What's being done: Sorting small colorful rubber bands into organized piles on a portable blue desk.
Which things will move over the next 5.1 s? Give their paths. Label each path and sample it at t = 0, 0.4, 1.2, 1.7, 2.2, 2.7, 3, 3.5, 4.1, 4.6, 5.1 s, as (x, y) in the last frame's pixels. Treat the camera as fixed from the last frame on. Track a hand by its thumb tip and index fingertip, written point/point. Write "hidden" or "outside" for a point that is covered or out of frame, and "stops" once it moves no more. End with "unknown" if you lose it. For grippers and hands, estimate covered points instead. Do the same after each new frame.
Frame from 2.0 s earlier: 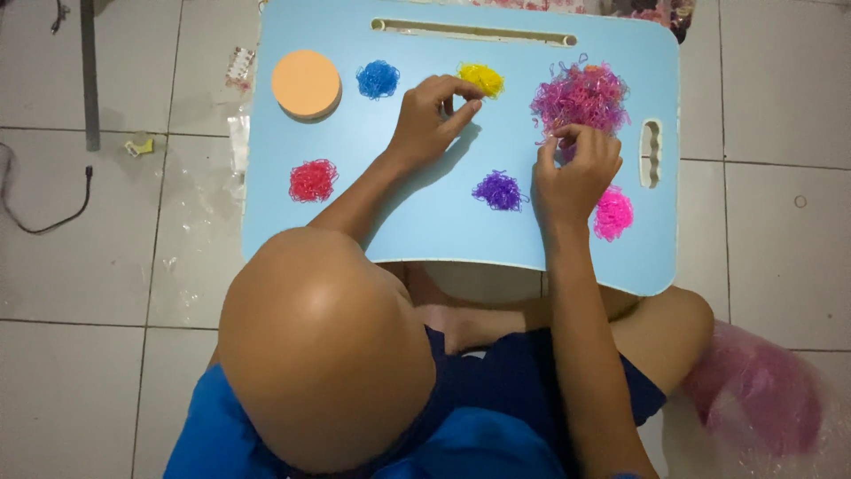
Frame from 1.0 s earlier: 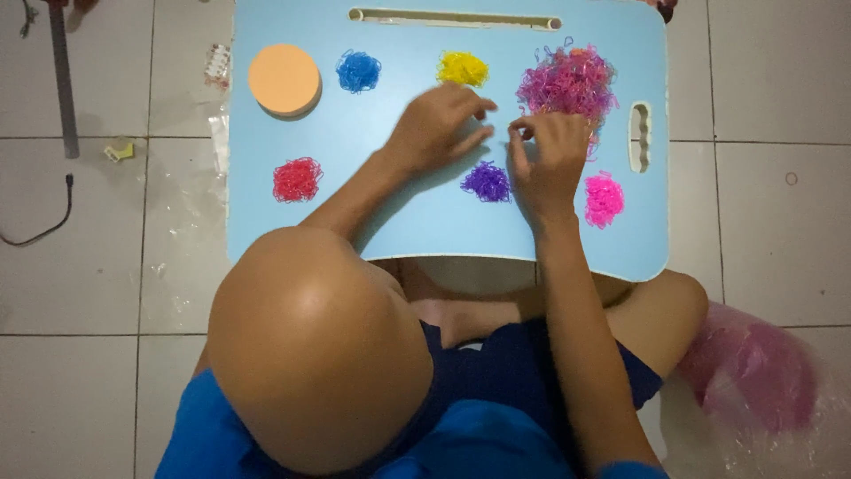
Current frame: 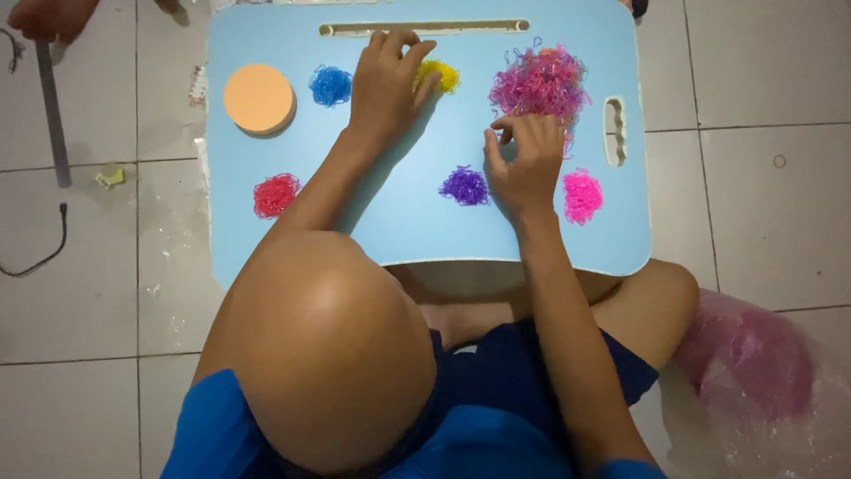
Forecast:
left hand: (433, 70)/(431, 43) (461, 75)/(447, 60) (444, 78)/(446, 77) (448, 66)/(440, 38) (459, 99)/(438, 43) (463, 77)/(440, 26) (437, 84)/(408, 39) (491, 217)/(507, 187) (485, 205)/(501, 193) (487, 193)/(488, 195) (479, 147)/(484, 130)
right hand: (491, 133)/(494, 128) (485, 131)/(487, 126) (485, 134)/(488, 131) (489, 133)/(489, 130) (491, 133)/(491, 132) (490, 133)/(492, 132) (504, 125)/(498, 117) (538, 140)/(524, 124) (541, 139)/(527, 124) (537, 136)/(526, 128) (541, 138)/(532, 123)

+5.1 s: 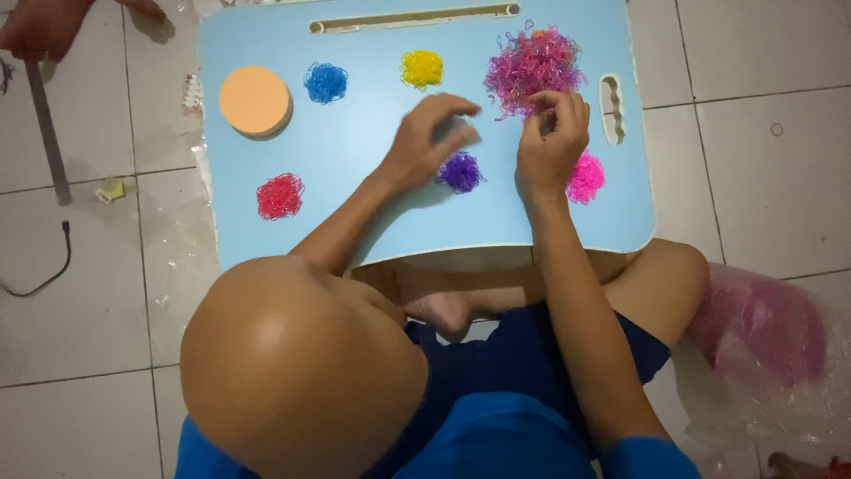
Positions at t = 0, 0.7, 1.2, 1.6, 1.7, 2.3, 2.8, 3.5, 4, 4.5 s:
left hand: (473, 133)/(477, 115) (457, 107)/(467, 98) (465, 116)/(471, 106) (465, 115)/(470, 103) (465, 117)/(469, 103) (466, 115)/(472, 105) stops
right hand: (538, 119)/(527, 104) (505, 234)/(508, 222) (471, 292)/(490, 235) (465, 318)/(490, 231) (468, 314)/(493, 233) (474, 308)/(491, 238) (461, 329)/(462, 287) (457, 328)/(474, 300) (469, 326)/(464, 287) (483, 312)/(483, 296)

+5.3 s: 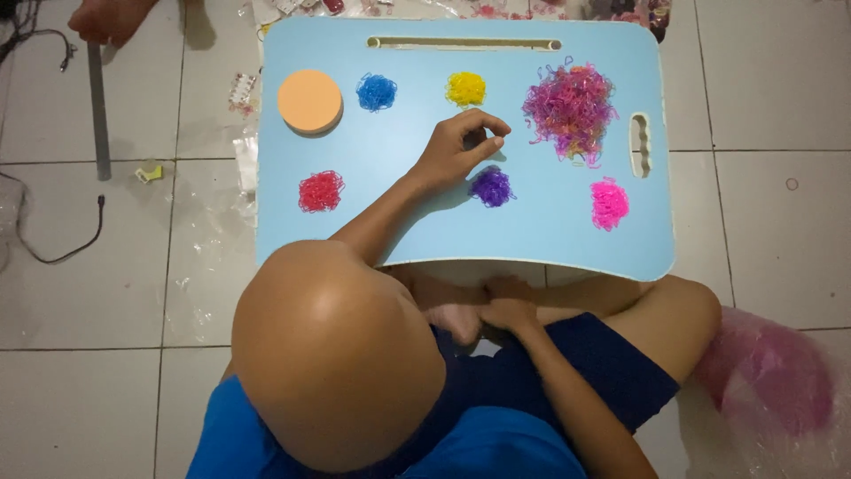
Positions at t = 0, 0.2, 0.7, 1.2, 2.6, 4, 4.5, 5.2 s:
left hand: (500, 140)/(508, 133) (501, 140)/(508, 133) (500, 144)/(506, 136) (498, 150)/(505, 141) (496, 151)/(502, 143) (505, 163)/(511, 155) (501, 150)/(509, 146) (494, 140)/(503, 133)
right hand: (481, 298)/(486, 297) (487, 326)/(481, 286) (483, 328)/(466, 300) (604, 178)/(603, 168) (578, 206)/(581, 183) (591, 164)/(596, 158) (520, 182)/(522, 166) (523, 167)/(523, 159)

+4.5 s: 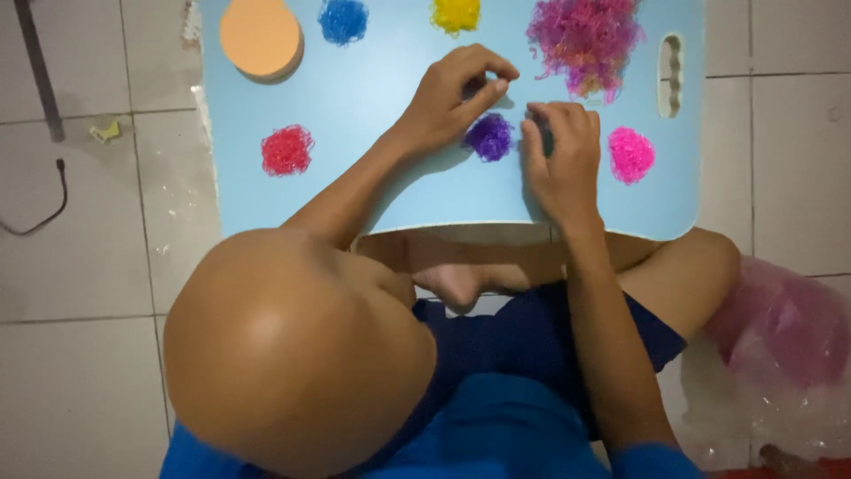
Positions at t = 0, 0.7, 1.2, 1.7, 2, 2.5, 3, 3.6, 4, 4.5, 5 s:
left hand: (503, 86)/(513, 80) (494, 74)/(506, 63) (497, 76)/(504, 57) (503, 96)/(504, 82) (501, 94)/(504, 86) (498, 85)/(497, 84) (496, 83)/(497, 83) (496, 90)/(496, 87) (499, 97)/(494, 98) (504, 106)/(504, 95) (503, 112)/(501, 101)
right hand: (525, 127)/(529, 106) (530, 107)/(530, 97) (542, 82)/(543, 78) (508, 94)/(506, 85) (506, 89)/(514, 84) (506, 90)/(509, 80) (507, 93)/(505, 87) (509, 92)/(508, 98) (515, 96)/(518, 105) (513, 102)/(513, 108) (507, 105)/(507, 110)

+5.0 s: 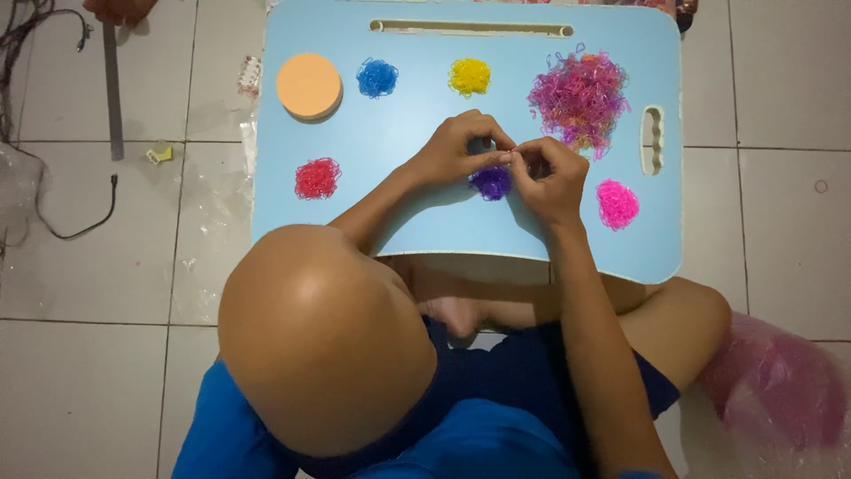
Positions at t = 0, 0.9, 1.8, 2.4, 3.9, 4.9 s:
small red rubber band: (513, 152) (510, 147) (323, 168) hidden hidden hidden
left hand: (511, 159)/(510, 151) (508, 153)/(505, 150) (309, 177)/(315, 166) (356, 184)/(358, 170) (529, 100)/(530, 93) (542, 106)/(537, 93)
right hand: (514, 155)/(514, 159) (512, 150)/(513, 148) (515, 154)/(514, 151) (581, 140)/(573, 133) (551, 147)/(559, 124) (550, 146)/(557, 126)

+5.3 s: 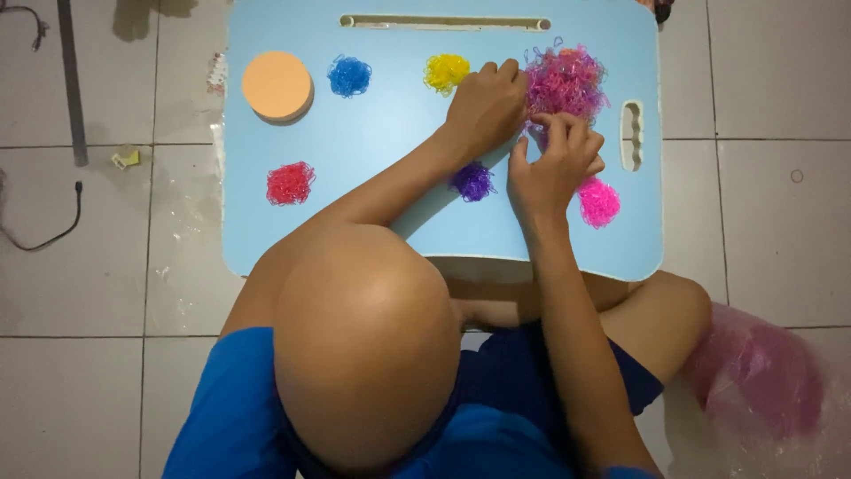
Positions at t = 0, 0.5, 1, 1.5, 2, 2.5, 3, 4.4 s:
small blue rubber band: hidden hidden hidden hidden hidden (518, 112) (499, 103) hidden
left hand: (515, 95)/(512, 86) (509, 92)/(506, 90) (519, 121)/(519, 119) (518, 119)/(516, 117) (518, 126)/(518, 123) (511, 120)/(512, 108) (487, 97)/(490, 97) (350, 60)/(348, 51)
right hand: (523, 138)/(530, 116) (526, 142)/(531, 118) (519, 122)/(531, 118) (533, 133)/(541, 115) (529, 129)/(530, 122) (535, 128)/(537, 124) (532, 129)/(534, 124) (525, 133)/(525, 134)

